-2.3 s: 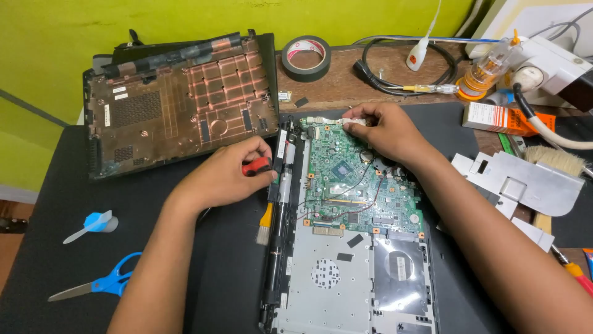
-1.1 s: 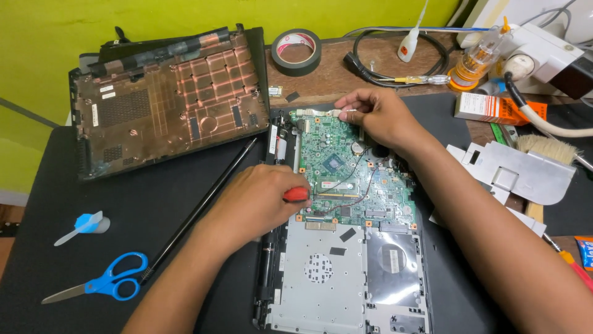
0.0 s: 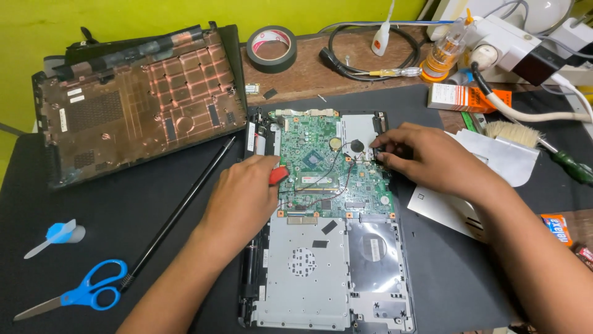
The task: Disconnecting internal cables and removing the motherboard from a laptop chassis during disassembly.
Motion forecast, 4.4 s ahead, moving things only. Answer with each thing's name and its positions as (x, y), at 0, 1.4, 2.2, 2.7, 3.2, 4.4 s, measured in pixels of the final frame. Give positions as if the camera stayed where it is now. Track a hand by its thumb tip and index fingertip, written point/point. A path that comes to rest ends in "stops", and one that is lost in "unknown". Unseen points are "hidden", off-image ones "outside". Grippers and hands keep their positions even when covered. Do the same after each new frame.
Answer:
red-handled screwdriver: (278, 175) (271, 168) (274, 171) (278, 171) (279, 168) (276, 162)
left hand: (267, 188)/(277, 169) (273, 178)/(281, 154) (268, 183)/(279, 158) (271, 183)/(283, 164) (278, 179)/(279, 179) (276, 174)/(277, 174)
right hand: (381, 159)/(377, 149) (398, 188)/(393, 173) (383, 189)/(377, 162) (382, 188)/(377, 162) (381, 184)/(377, 161) (378, 186)/(373, 159)

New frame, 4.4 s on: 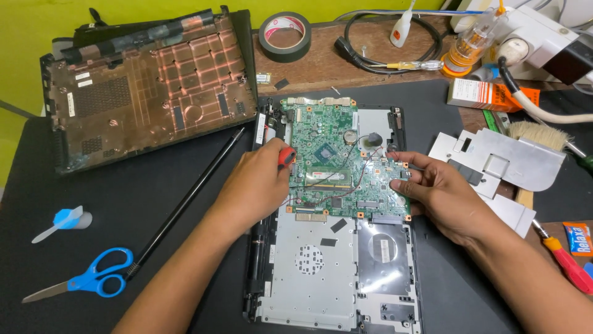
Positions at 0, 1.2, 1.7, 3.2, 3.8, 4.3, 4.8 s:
red-handled screwdriver: (286, 156) (325, 194) (326, 196) (359, 223) (359, 203) (382, 142) (379, 132)
green laptop motherboard: (337, 163) (339, 163) (339, 166) (339, 166) (341, 163) (352, 182) (356, 183)
left hand: (286, 169)/(287, 168) (323, 202)/(325, 191) (323, 205)/(325, 192) (360, 233)/(360, 213) (358, 206)/(359, 202) (393, 156)/(367, 154) (388, 139)/(377, 146)
right hand: (392, 184)/(387, 157) (393, 185)/(392, 155) (403, 163)/(396, 161) (411, 165)/(399, 165) (401, 148)/(396, 143) (401, 192)/(410, 167) (401, 192)/(407, 172)

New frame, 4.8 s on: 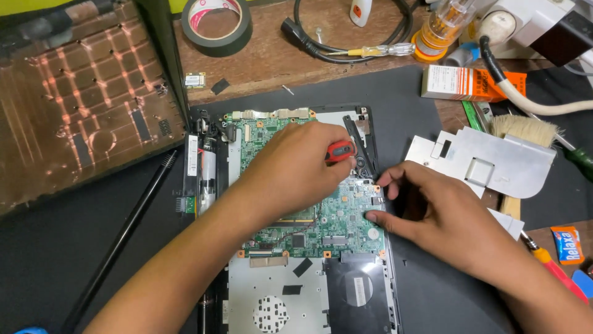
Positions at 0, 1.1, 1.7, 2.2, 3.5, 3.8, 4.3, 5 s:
red-handled screwdriver: (340, 151) hidden hidden hidden hidden hidden (319, 179) (160, 233)
green laptop motherboard: (320, 209) (319, 226) (320, 232) (317, 233) (318, 234) (324, 231) (312, 208) (300, 195)
left hand: (351, 161)/(339, 168) (332, 176)/(343, 194) (334, 190)/(359, 187) (349, 188)/(366, 187) (357, 196)/(358, 200) (337, 177)/(360, 180) (332, 188)/(336, 171) (172, 236)/(154, 206)
right hand: (373, 217)/(379, 190) (372, 220)/(375, 186) (369, 213)/(380, 205) (366, 212)/(380, 208) (364, 217)/(365, 203) (368, 215)/(373, 197) (370, 195)/(359, 188) (363, 195)/(365, 192)

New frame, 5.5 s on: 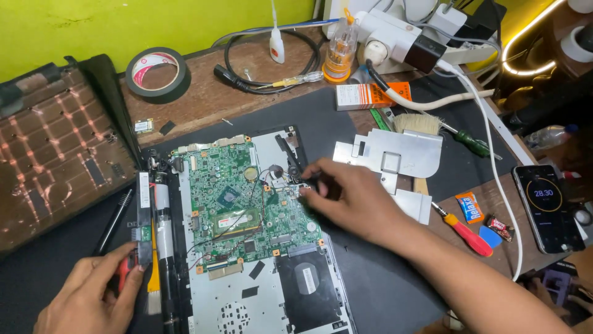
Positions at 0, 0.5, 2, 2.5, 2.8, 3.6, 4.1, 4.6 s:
red-handled screwdriver: (124, 271) (133, 277) hidden hidden hidden (126, 283) stops
green laptop motherboard: (243, 204) (243, 204) (243, 204) (243, 204) (243, 204) (243, 204) (256, 210) (229, 174)
clear and yellow tester screwdriver: (293, 81) (293, 81) (293, 81) (286, 82) (289, 79) (285, 147) (243, 175) (283, 189)
silver metal shield plate: (390, 169) (380, 191) (368, 223) stops
left hand: (140, 270)/(133, 242) (148, 273)/(145, 251) (140, 263)/(141, 245) (138, 266)/(140, 246) (138, 267)/(139, 245) (270, 183)/(266, 144) (249, 184)/(241, 178) (273, 199)/(278, 193)
right hand: (304, 195)/(303, 181) (350, 157)/(357, 141) (292, 218)/(287, 206) (298, 86)/(288, 73) (298, 89)/(297, 74) (279, 151)/(277, 152) (304, 185)/(298, 186) (293, 200)/(286, 189)

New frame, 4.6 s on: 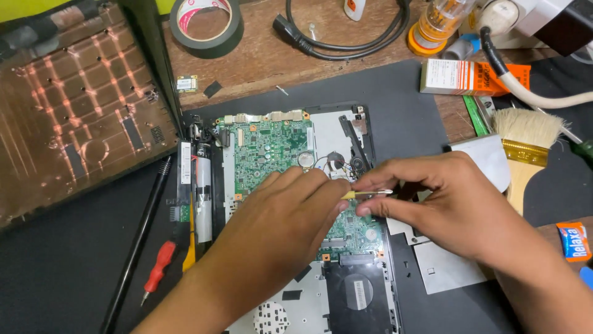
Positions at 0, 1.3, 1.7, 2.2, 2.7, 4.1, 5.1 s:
green laptop motherboard: (287, 165) (287, 165) (287, 165) (287, 165) (287, 165) (296, 197) (291, 196)
clear and yellow tester screwdriver: (350, 195) (341, 229) (339, 220) (333, 197) (335, 207) (250, 191) (149, 226)
left hand: (339, 207)/(345, 199) (334, 216)/(307, 227) (339, 222)/(334, 210) (293, 185)/(296, 182) (319, 208)/(303, 139) (236, 192)/(251, 186) (158, 233)/(155, 200)
right hand: (360, 209)/(351, 193) (358, 211)/(358, 219) (371, 197)/(364, 201) (380, 180)/(367, 188) (366, 199)/(388, 221) (361, 192)/(357, 198) (365, 207)/(363, 177)

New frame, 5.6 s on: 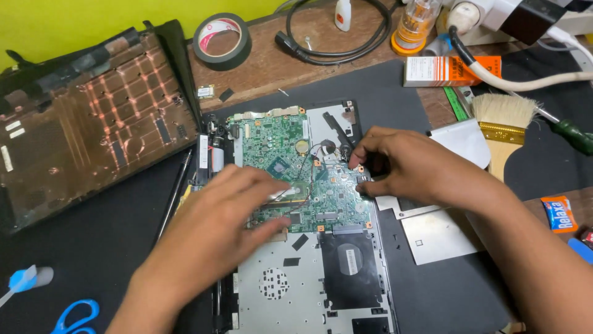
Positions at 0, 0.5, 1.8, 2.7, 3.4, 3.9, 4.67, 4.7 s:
green laptop motherboard: (298, 176) (293, 169) (286, 180) (283, 176) (284, 174) (301, 189) (307, 195) (307, 197)
left hand: (287, 229)/(289, 190) (310, 235)/(305, 209) (229, 187)/(229, 181) (239, 183)/(240, 187) (253, 150)/(247, 144) (335, 166)/(328, 168) (340, 171)/(357, 165) (338, 172)/(357, 165)
right hand: (363, 191)/(355, 171) (360, 189)/(357, 169) (353, 187)/(350, 151) (353, 184)/(352, 161) (349, 183)/(350, 158) (350, 184)/(353, 151) (348, 189)/(354, 156) (348, 189)/(354, 158)

